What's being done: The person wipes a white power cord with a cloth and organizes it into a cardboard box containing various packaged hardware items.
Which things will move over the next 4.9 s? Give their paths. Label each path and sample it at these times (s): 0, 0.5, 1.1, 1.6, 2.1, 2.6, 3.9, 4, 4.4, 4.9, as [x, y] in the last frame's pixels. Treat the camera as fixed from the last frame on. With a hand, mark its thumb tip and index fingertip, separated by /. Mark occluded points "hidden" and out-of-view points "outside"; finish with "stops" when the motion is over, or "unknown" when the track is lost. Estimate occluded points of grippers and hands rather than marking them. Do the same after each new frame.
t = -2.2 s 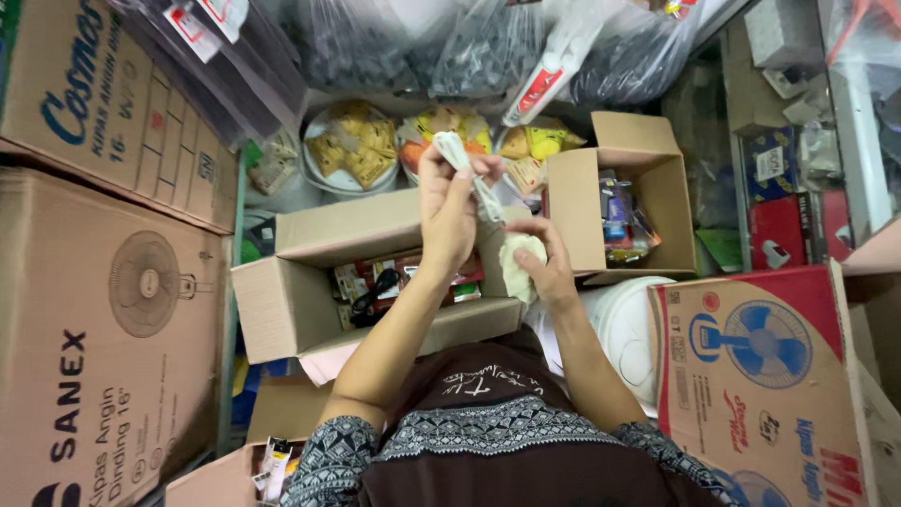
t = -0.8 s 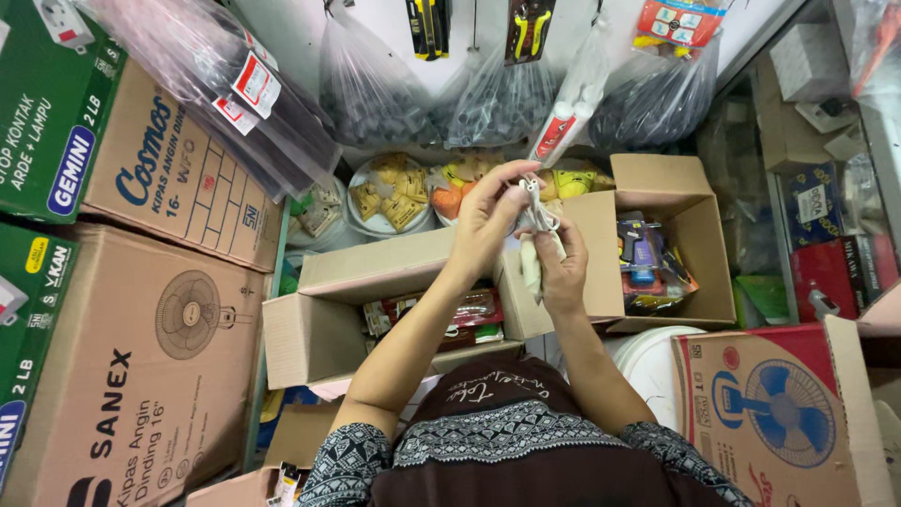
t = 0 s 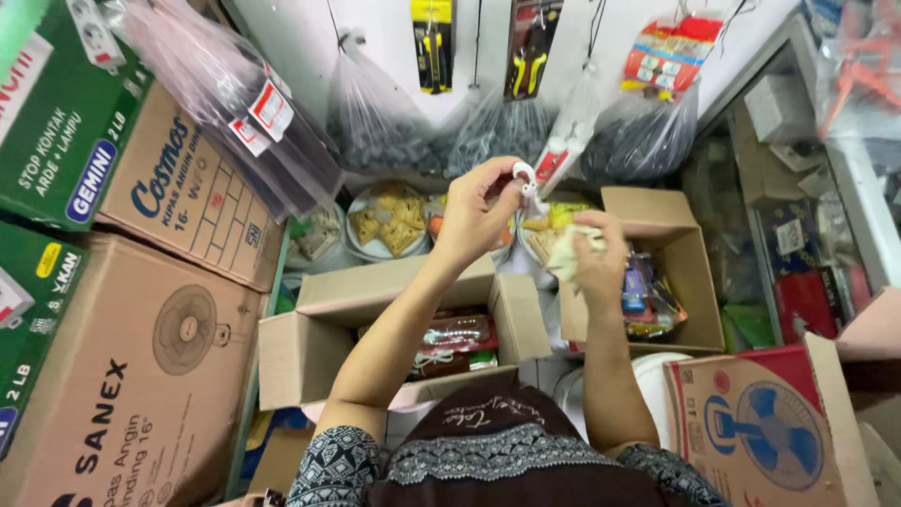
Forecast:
white bundled power cord: [528, 187] [607, 125] outside outside outside outside outside outside hidden hidden
pale yellow cloth: [570, 252] [595, 178] outside hidden hidden hidden outside [546, 68] [407, 262] [371, 379]
left hand: [520, 185]/[527, 175] [595, 117]/[589, 115] outside outside outside outside [608, 29]/outside [561, 80]/[536, 5] [409, 264]/[410, 241] [376, 379]/[370, 365]
right hand: [576, 237]/[582, 221] [567, 164]/[603, 146] outside outside outside outside outside [587, 81]/[551, 36] [442, 270]/[428, 255] [438, 350]/[442, 342]

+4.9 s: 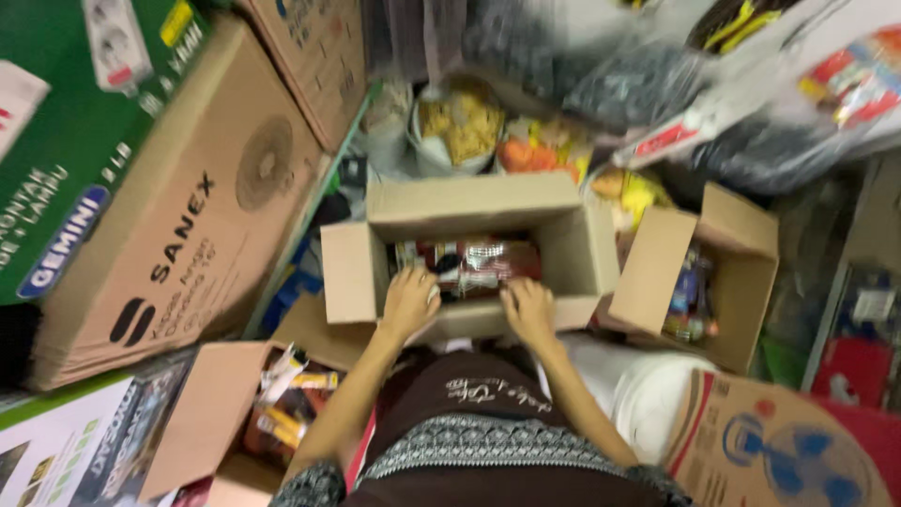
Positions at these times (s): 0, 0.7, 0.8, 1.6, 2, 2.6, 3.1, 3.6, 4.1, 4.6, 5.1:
pale yellow cloth: [432, 293] [448, 305] [447, 303] [442, 291] [438, 289] [463, 301] [511, 291] [582, 302] [669, 301] [611, 300] [614, 321]
white bundled power cord: [473, 274] [473, 274] [473, 274] [473, 274] [465, 272] [496, 265] [500, 263] [572, 284] [608, 300] [622, 331] [636, 337]
long open cardboard box of hardware: [469, 256] [469, 256] [469, 256] [463, 251] [463, 254] [473, 264] [470, 288] stops
left hand: [437, 295]/[436, 280] [451, 307]/[449, 292] [449, 305]/[447, 290] [444, 294]/[441, 281] [440, 291]/[437, 280] [468, 303]/[460, 260] [501, 278]/[503, 263] [549, 284]/[562, 285] [579, 286]/[591, 286] [586, 303]/[600, 308] [595, 324]/[600, 311]
right hand: [504, 292]/[509, 285] [512, 299]/[509, 288] [515, 297]/[511, 286] [481, 298]/[477, 295] [479, 296]/[476, 289] [484, 277]/[483, 269] [512, 323]/[526, 289] [594, 310]/[590, 285] [692, 307]/[687, 275] [623, 295]/[623, 279] [623, 317]/[629, 301]

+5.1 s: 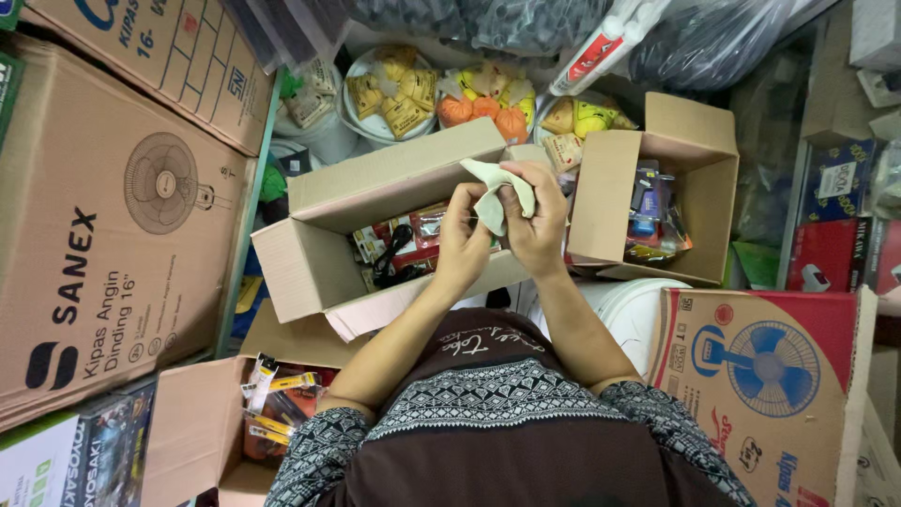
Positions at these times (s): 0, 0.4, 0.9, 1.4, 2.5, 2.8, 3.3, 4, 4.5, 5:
pale yellow cloth: [498, 193] [510, 185] [533, 210] [527, 233] [515, 187] [508, 201] [498, 209] [540, 180] [521, 207] [518, 160]
white bundled power cord: [501, 191] [509, 189] [521, 187] [515, 201] [512, 201] [541, 194] [537, 196] [499, 164] [473, 157] [551, 170]
left hand: [493, 207]/[493, 192] [500, 206]/[495, 195] [505, 205]/[503, 181] [509, 215]/[511, 192] [505, 207]/[504, 199] [503, 210]/[503, 195] [505, 222]/[506, 197] [493, 194]/[482, 152] [483, 167]/[502, 168] [527, 199]/[529, 206]
right hand: [503, 186]/[508, 169] [534, 178]/[523, 165] [526, 186]/[526, 179] [537, 185]/[527, 196] [529, 171]/[513, 159] [507, 192]/[510, 186] [510, 195]/[516, 184] [561, 177]/[558, 175] [562, 189]/[547, 179] [531, 177]/[533, 155]

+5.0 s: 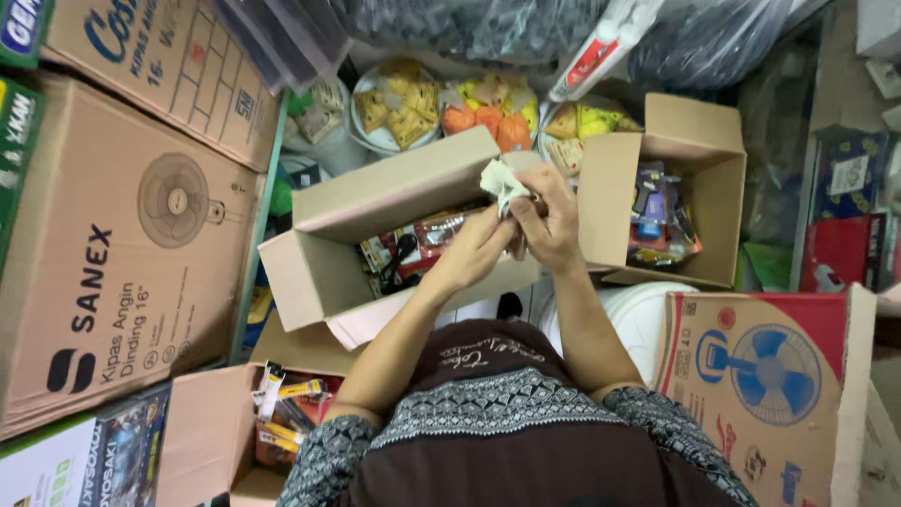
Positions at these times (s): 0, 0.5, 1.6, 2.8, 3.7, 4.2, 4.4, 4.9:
pale yellow cloth: [503, 184] [508, 207] [548, 209] outside outside outside outside outside
white bundled power cord: [504, 206] [500, 210] [545, 175] outside outside outside outside outside
left hand: [514, 222]/[517, 228] [498, 211]/[503, 228] [536, 166]/[541, 156] outside outside outside outside outside
right hand: [516, 200]/[518, 180] [516, 197]/[503, 184] [542, 192]/[537, 169] outside outside outside outside outside

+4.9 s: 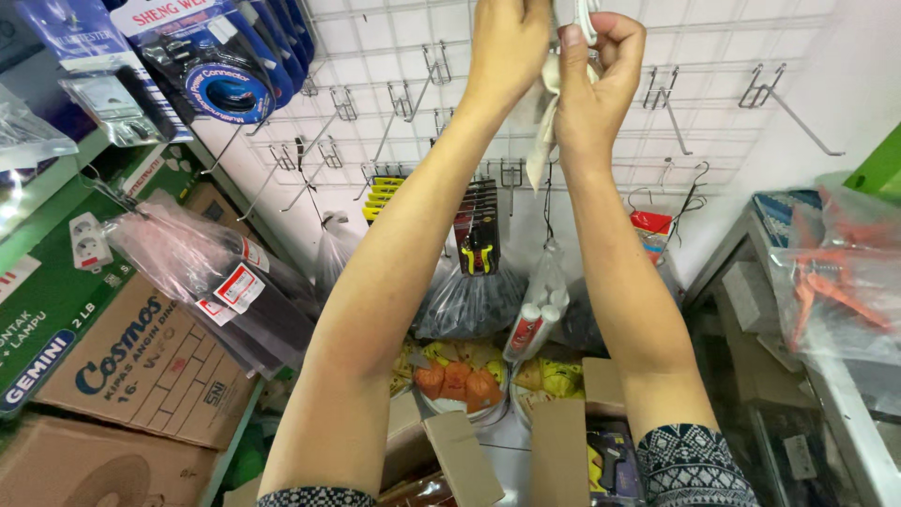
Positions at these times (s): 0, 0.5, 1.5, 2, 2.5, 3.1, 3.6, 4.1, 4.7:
pale yellow cloth: [541, 124] [543, 127] [535, 202] [399, 424] outside outside outside outside outside
white bundled power cord: [581, 24] [572, 20] [540, 66] hidden hidden hidden hidden hidden hidden
long open cardboard box of hardware: [408, 472] [408, 472] [408, 472] [408, 472] [408, 472] outside outside outside outside
red TRM blister pack with cord: [418, 494] [418, 494] [418, 494] [418, 494] [418, 494] [418, 494] [418, 494] [418, 494] outside
left hand: outside [538, 11]/[541, 3] [501, 166]/[514, 126] [382, 437]/[392, 387] outside outside outside outside outside
right hand: [570, 30]/[592, 25] [566, 37]/[581, 31] [592, 155]/[597, 134] [421, 401]/[421, 385] outside outside outside outside outside

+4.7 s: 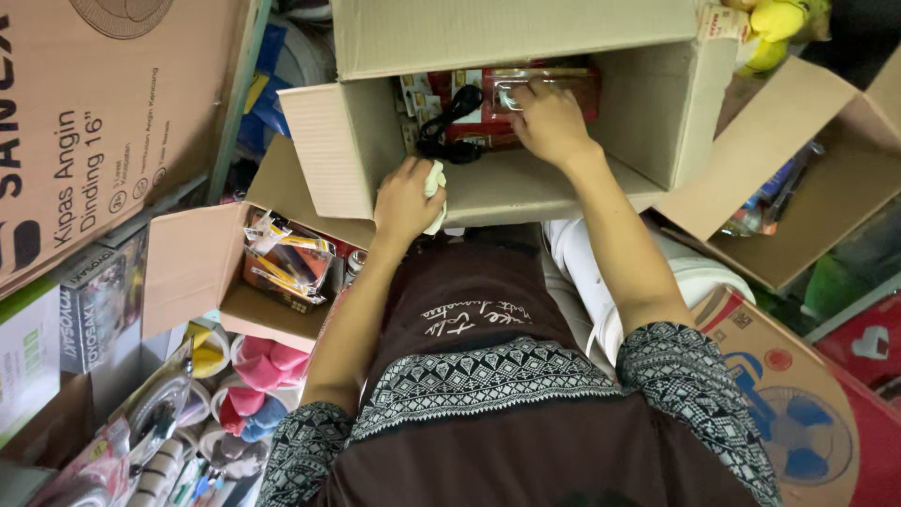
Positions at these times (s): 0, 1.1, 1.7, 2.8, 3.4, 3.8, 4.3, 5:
pale yellow cloth: [435, 190] [433, 169] [443, 175] [433, 186] [483, 215] [527, 241] [621, 319] [579, 266]
long open cardboard box of hardware: [504, 110] [502, 94] [505, 104] [497, 146] [498, 208] stops
red TRM blister pack with cord: [518, 93] [518, 102] [517, 123] [524, 136] [539, 125] [485, 130] [475, 109] [567, 145]
left hand: [440, 188]/[433, 171] [438, 175]/[426, 157] [450, 182]/[437, 162] [442, 197]/[434, 174] [587, 219]/[583, 159] [520, 168]/[523, 149] [524, 174]/[520, 172] [560, 206]/[559, 161]
right hand: [515, 118]/[515, 95] [540, 109]/[531, 74] [536, 153]/[537, 102] [527, 178]/[567, 135] [556, 248]/[647, 175] [542, 253]/[545, 248] [694, 255]/[695, 250] [599, 226]/[611, 212]

